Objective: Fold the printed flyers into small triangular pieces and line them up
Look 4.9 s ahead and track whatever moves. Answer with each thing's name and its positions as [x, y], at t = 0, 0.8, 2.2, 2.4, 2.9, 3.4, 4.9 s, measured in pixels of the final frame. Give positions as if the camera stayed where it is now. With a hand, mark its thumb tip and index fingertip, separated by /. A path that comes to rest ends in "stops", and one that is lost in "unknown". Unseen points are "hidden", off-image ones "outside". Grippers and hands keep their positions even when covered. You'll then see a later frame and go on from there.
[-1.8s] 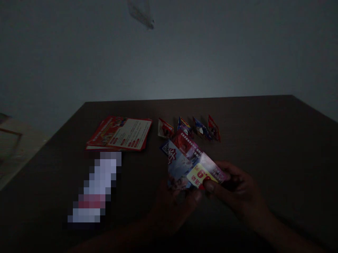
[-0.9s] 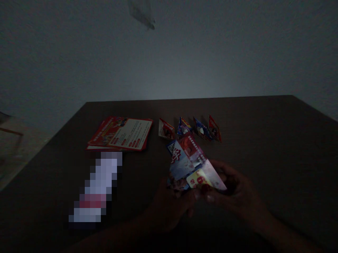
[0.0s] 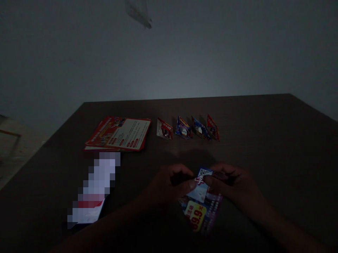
folded colorful flyer: [202, 200] [190, 205] [191, 209] [190, 210] [188, 211] [187, 212] [189, 199]
left hand: [196, 184]/[194, 183] [193, 179]/[195, 180] [197, 191]/[190, 192] [195, 191]/[191, 195] [196, 192]/[193, 196] [196, 192]/[197, 197] [191, 177]/[190, 164]
right hand: [204, 180]/[206, 179] [201, 179]/[202, 180] [202, 188]/[204, 197] [202, 193]/[204, 201] [200, 196]/[203, 204] [200, 195]/[202, 204] [204, 185]/[215, 200]

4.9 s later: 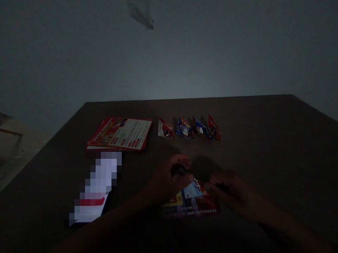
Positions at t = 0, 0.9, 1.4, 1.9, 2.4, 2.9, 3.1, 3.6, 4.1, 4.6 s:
folded colorful flyer: [190, 199] [190, 180] [190, 180] [190, 178] [190, 176] stops
left hand: [192, 177]/[191, 164] [189, 199]/[191, 175] [190, 198]/[193, 183] [183, 193]/[189, 189] [172, 191]/[183, 184] [175, 188]/[184, 185] [180, 186]/[186, 184] [182, 183]/[184, 182] [184, 182]/[183, 182] [186, 183]/[184, 181]
right hand: [205, 186]/[216, 201] [207, 202]/[199, 184] [205, 198]/[199, 192] [207, 193]/[205, 196] [209, 192]/[201, 190] [205, 185]/[198, 187] [203, 185]/[196, 182] [199, 183]/[192, 176] [197, 183]/[191, 172] [196, 182]/[190, 169]

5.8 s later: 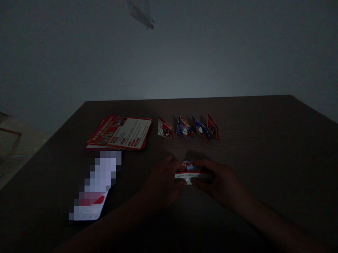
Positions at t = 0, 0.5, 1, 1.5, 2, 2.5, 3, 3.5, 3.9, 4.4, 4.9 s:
left hand: [182, 183]/[184, 173] [178, 183]/[186, 172] [176, 182]/[183, 172] [173, 182]/[180, 171] [169, 181]/[177, 173] [165, 182]/[172, 175] [163, 183]/[168, 177] [159, 188]/[169, 176] [171, 179]/[172, 174] [171, 181]/[174, 179] [171, 181]/[176, 177]
right hand: [198, 181]/[191, 167] [197, 182]/[191, 167] [198, 181]/[192, 167] [200, 180]/[194, 166] [202, 180]/[197, 164] [206, 180]/[201, 165] [212, 180]/[206, 165] [215, 182]/[207, 164] [206, 178]/[204, 175] [206, 179]/[205, 179] [204, 182]/[204, 181]

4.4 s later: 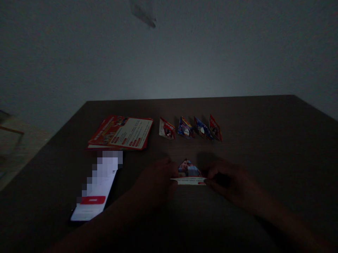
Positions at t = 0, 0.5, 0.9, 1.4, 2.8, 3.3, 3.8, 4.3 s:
folded colorful flyer: [188, 174] [188, 174] [188, 174] [191, 174] [200, 180] [197, 183] [192, 181] [192, 182]
left hand: [173, 183]/[177, 180] [173, 182]/[179, 178] [181, 186]/[185, 165] [191, 187]/[189, 160] [181, 187]/[191, 187] [182, 189]/[190, 190] [178, 189]/[185, 189] [181, 187]/[184, 190]
right hand: [210, 181]/[208, 181] [207, 183]/[208, 183] [208, 185]/[207, 185] [207, 183]/[204, 179] [217, 178]/[211, 180] [208, 184]/[201, 181] [203, 195]/[192, 185] [201, 192]/[191, 186]

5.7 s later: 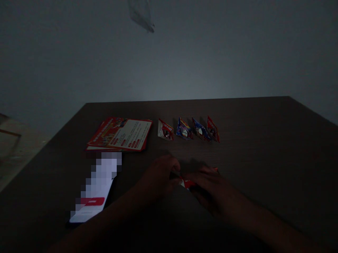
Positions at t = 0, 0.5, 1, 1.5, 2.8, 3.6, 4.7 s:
folded colorful flyer: [189, 182] [191, 174] stops
left hand: [177, 181]/[178, 172] [183, 180]/[185, 177] [191, 195]/[194, 177] [191, 195]/[194, 177] [192, 195]/[192, 172] [195, 196]/[193, 171] [195, 198]/[198, 180]
right hand: [196, 191]/[180, 180] [200, 184]/[188, 169] [203, 182]/[191, 167] stops

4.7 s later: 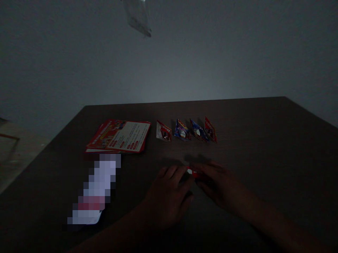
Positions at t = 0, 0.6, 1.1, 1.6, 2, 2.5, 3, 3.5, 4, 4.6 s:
folded colorful flyer: [191, 174] [193, 176] [190, 178] [190, 179] [190, 178] [188, 179] [192, 196] [189, 199] [189, 202] [187, 214]
left hand: [193, 197]/[196, 179] [195, 199]/[188, 180] [190, 195]/[180, 181] [187, 193]/[179, 179] [187, 193]/[179, 179] [190, 192]/[181, 180] [190, 190]/[191, 185] [192, 184]/[191, 193] [193, 185]/[192, 194] [193, 187]/[193, 198]
right hand: [202, 180]/[190, 167] [208, 172]/[199, 162] [217, 172]/[204, 161] [214, 176]/[204, 161] [212, 181]/[205, 164] [207, 182]/[203, 165] [204, 186]/[198, 168] [201, 185]/[198, 173] [200, 183]/[197, 183] [195, 185]/[194, 185]

